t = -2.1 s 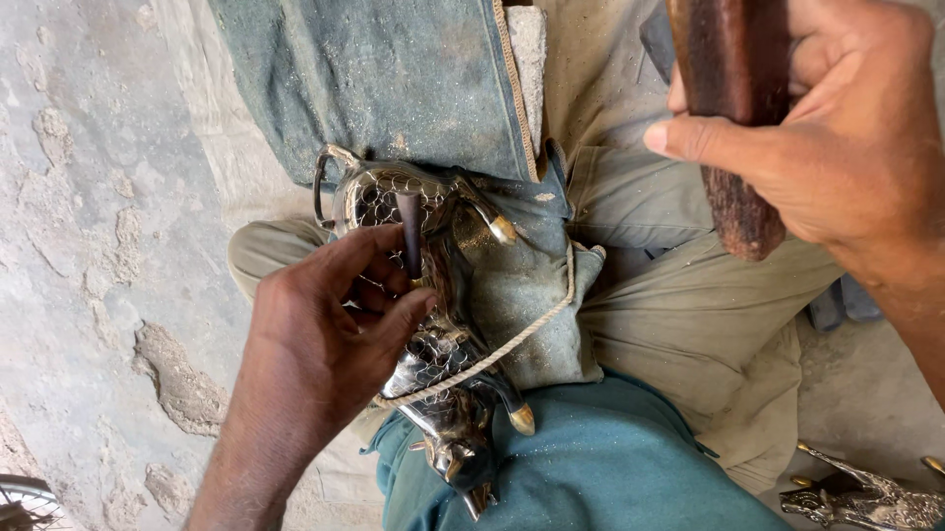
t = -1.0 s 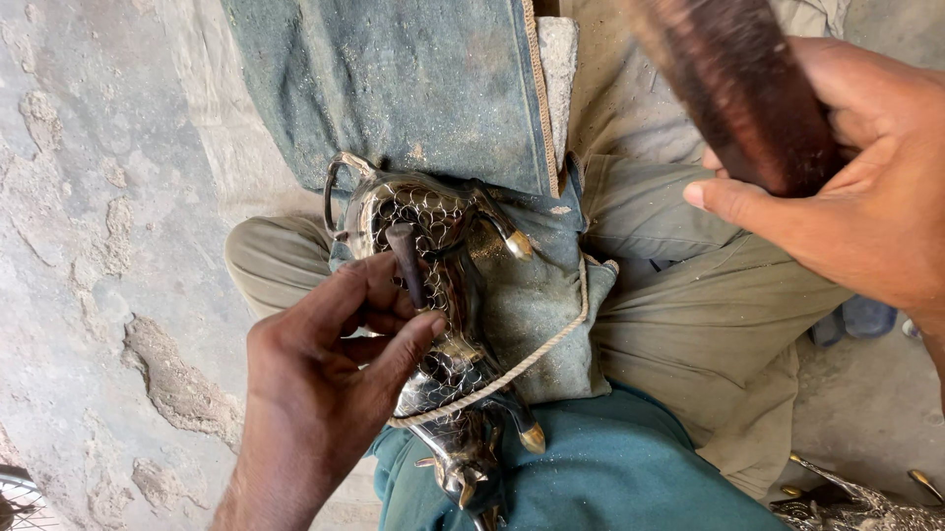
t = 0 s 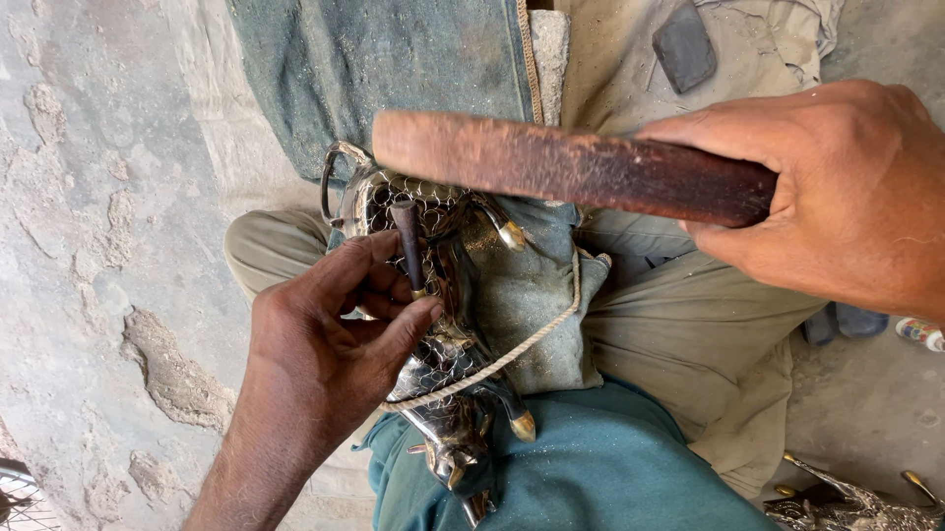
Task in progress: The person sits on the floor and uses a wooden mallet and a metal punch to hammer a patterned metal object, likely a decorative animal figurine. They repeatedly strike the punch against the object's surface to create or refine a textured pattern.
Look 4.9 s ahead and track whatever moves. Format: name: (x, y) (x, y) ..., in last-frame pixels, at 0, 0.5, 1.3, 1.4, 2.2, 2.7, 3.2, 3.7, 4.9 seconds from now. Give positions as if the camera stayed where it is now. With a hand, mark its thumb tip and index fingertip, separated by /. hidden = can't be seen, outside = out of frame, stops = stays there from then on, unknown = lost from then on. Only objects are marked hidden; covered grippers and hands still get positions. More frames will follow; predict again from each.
wooden mallet stick: (579, 167) (632, 83) (621, 116) (593, 200) (677, 46) (782, 111) (780, 76) (436, 50) (439, 98)
metal punch: (411, 251) (428, 248) (438, 245) (437, 275) (384, 260) (338, 233) (364, 244) (364, 246) (374, 240)
left hand: (429, 314)/(411, 243) (435, 311)/(424, 237) (445, 312)/(435, 243) (450, 326)/(452, 234) (419, 309)/(392, 257) (377, 289)/(352, 264) (407, 284)/(366, 244) (407, 286)/(367, 238) (412, 283)/(376, 232)
right hand: (706, 224)/(647, 154) (693, 206)/(672, 132) (707, 240)/(665, 182) (698, 251)/(656, 173) (638, 159)/(637, 37) (686, 172)/(721, 100) (690, 207)/(706, 26) (669, 152)/outside (595, 146)/(516, 55)

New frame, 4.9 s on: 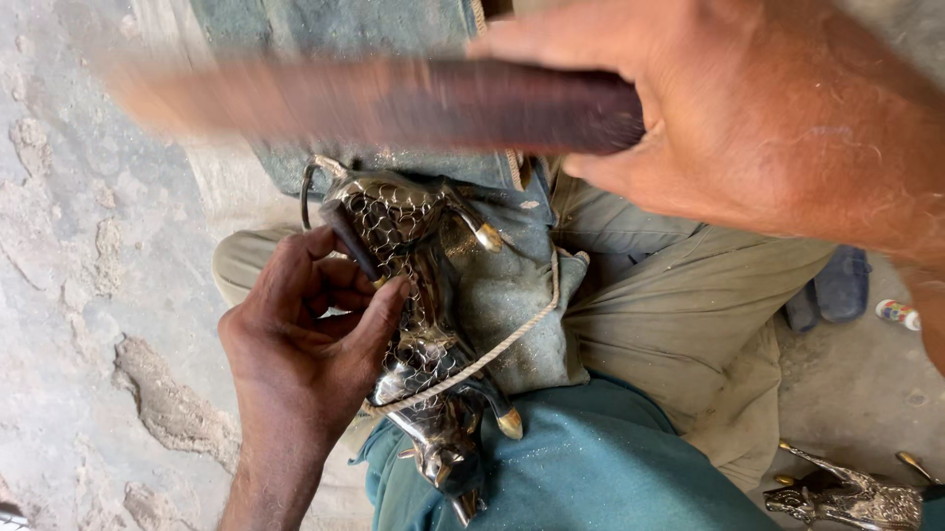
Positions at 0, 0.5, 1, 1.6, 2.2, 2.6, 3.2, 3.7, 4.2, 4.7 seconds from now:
wooden mallet stick: (406, 103) (454, 50) (577, 50) (641, 18) (553, 68) (531, 113) (562, 156) (775, 101) (708, 162) (771, 199)
metal punch: (356, 246) (376, 256) (391, 258) (384, 253) (400, 273) (399, 268) (406, 266) (445, 290) (454, 296) (478, 310)
left hand: (396, 287)/(358, 239) (411, 294)/(375, 239) (422, 300)/(386, 248) (423, 300)/(391, 256) (430, 322)/(410, 272) (430, 319)/(407, 263) (437, 322)/(403, 257) (455, 342)/(432, 271) (462, 346)/(446, 271) (473, 355)/(478, 292)
right hand: (555, 141)/(475, 60) (606, 164)/(542, 78) (632, 180)/(546, 87) (582, 105)/(592, 28) (652, 165)/(623, 64) (667, 177)/(608, 86) (674, 176)/(601, 99) (692, 193)/(704, 77) (720, 288)/(736, 222) (724, 326)/(747, 239)

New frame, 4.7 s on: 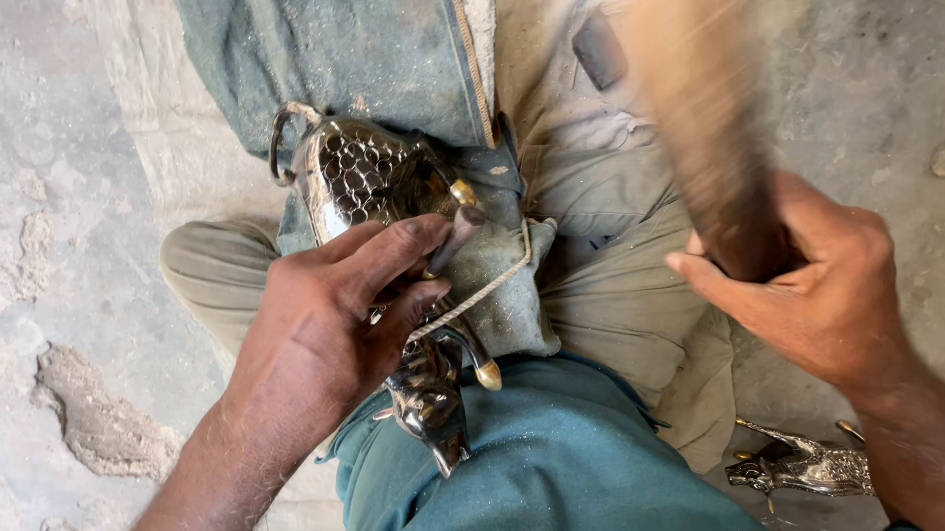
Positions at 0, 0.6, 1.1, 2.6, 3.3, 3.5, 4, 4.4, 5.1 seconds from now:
wooden mallet stick: (712, 140) (628, 211) (520, 230) (595, 270) (615, 273) (597, 274) (612, 316) (729, 312) (699, 323)
metal punch: (450, 246) (291, 326) (337, 359) (476, 271) (486, 270) (489, 267) (495, 306) (501, 314) (494, 324)
left hand: (446, 293)/(450, 226) (322, 346)/(307, 299) (351, 386)/(326, 326) (450, 314)/(484, 250) (464, 296)/(507, 250) (440, 269)/(502, 248) (460, 317)/(517, 290) (453, 293)/(526, 292) (441, 305)/(508, 308)
right hand: (679, 265)/(694, 178) (587, 317)/(592, 247) (541, 329)/(531, 277) (618, 333)/(636, 299) (603, 349)/(618, 329) (599, 355)/(611, 323) (614, 352)/(630, 342) (607, 356)/(625, 357) (608, 360)/(630, 348)

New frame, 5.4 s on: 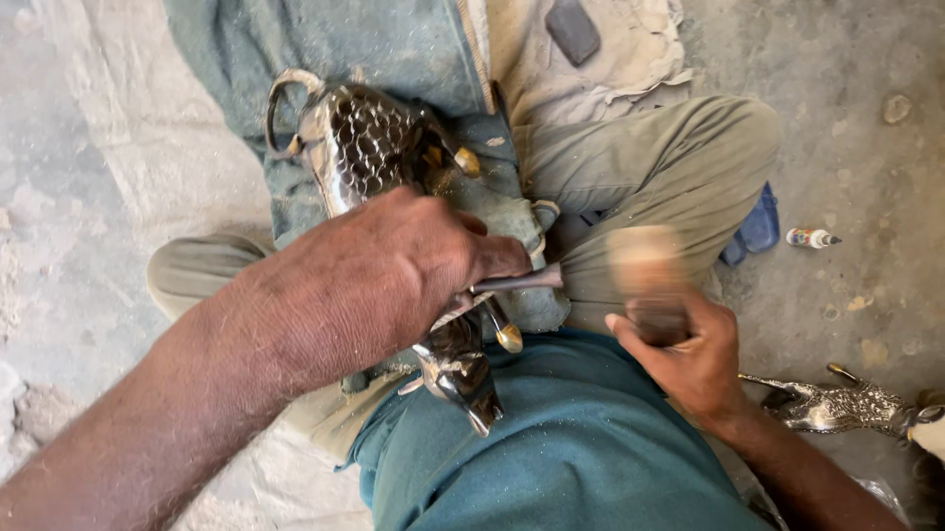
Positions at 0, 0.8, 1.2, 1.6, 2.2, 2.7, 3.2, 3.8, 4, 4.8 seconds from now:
wooden mallet stick: (651, 291) (668, 268) (702, 280) (728, 312) (629, 286) (677, 216) (669, 160) (648, 142) (616, 114) (569, 61)
metal punch: (517, 282) (508, 272) (511, 290) (508, 307) (505, 322) (322, 211) (392, 185) (403, 188) stops
left hand: (478, 274)/(526, 279) (454, 271)/(517, 243) (477, 263)/(545, 267) (480, 286)/(551, 300) (406, 269)/(479, 297) (342, 260)/(327, 224) (399, 237)/(396, 178) (402, 246)/(411, 159) (397, 251)/(399, 164) (402, 250)/(399, 179)
right hand: (623, 320)/(640, 308) (633, 312)/(651, 293) (629, 329)/(640, 307) (630, 321)/(646, 316) (618, 317)/(637, 300) (634, 269)/(640, 235) (620, 286)/(619, 216) (622, 245)/(629, 202) (643, 190)/(644, 129) (647, 169)/(586, 82)

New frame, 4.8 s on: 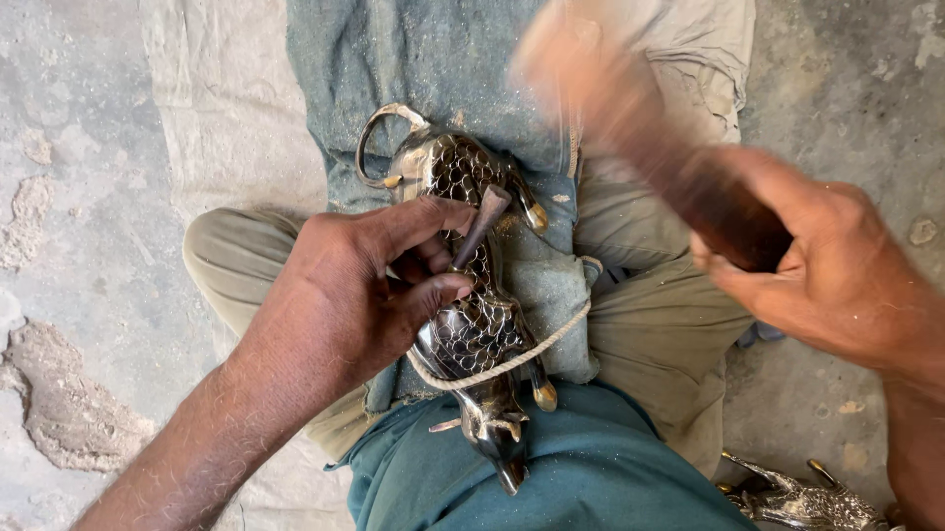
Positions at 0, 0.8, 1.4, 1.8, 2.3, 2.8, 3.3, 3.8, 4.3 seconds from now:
wooden mallet stick: (657, 148) (611, 145) (585, 181) (539, 140) (538, 204) (470, 196) (382, 169) (528, 172) (627, 81)
metal punch: (477, 232) (453, 235) (429, 256) (418, 263) (407, 282) (396, 307) (393, 322) (355, 341) (395, 255)
left hand: (465, 296)/(476, 226) (455, 300)/(448, 229) (447, 315)/(423, 250) (446, 315)/(414, 255) (443, 321)/(399, 269) (440, 329)/(396, 296) (441, 334)/(392, 310) (418, 331)/(357, 301) (427, 301)/(391, 230)
right hand: (707, 265)/(669, 171) (695, 229)/(655, 120) (720, 215)/(653, 121) (704, 224)/(595, 118) (691, 213)/(593, 119) (695, 238)/(583, 107) (712, 259)/(564, 145) (701, 199)/(626, 117) (707, 193)/(707, 127)

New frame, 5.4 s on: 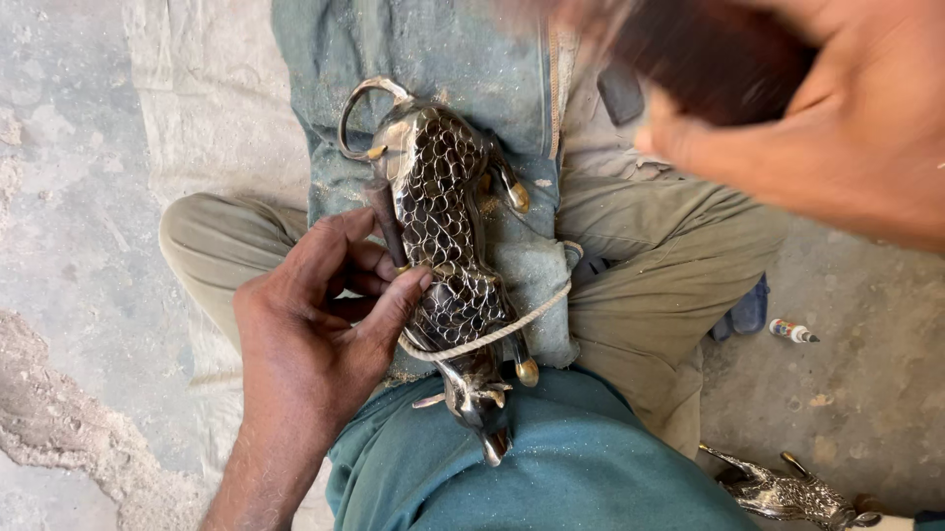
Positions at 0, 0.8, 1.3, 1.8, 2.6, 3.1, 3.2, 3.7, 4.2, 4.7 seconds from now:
wooden mallet stick: (679, 44) (626, 245) (653, 240) (699, 27) outside outside (430, 40) (656, 95) (624, 220) (604, 250)
metal punch: (390, 229) (282, 214) (357, 139) (376, 151) (372, 160) (374, 154) (380, 160) (318, 65) (467, 54) (499, 109)
left hand: (420, 282)/(387, 223) (342, 241)/(305, 207) (387, 188)/(374, 158) (412, 196)/(382, 144) (413, 202)/(372, 159) (413, 198)/(372, 151) (411, 194)/(367, 145) (372, 127)/(337, 74) (442, 97)/(459, 57) (477, 134)/(517, 107)
right hand: (650, 129)/(623, 73) (604, 296)/(614, 266) (616, 285)/(630, 255) (668, 180)/(706, 26) (552, 56)/outside (501, 18)/outside (559, 68)/outside (606, 219)/(620, 177) (586, 283)/(596, 243) (564, 304)/(582, 266)

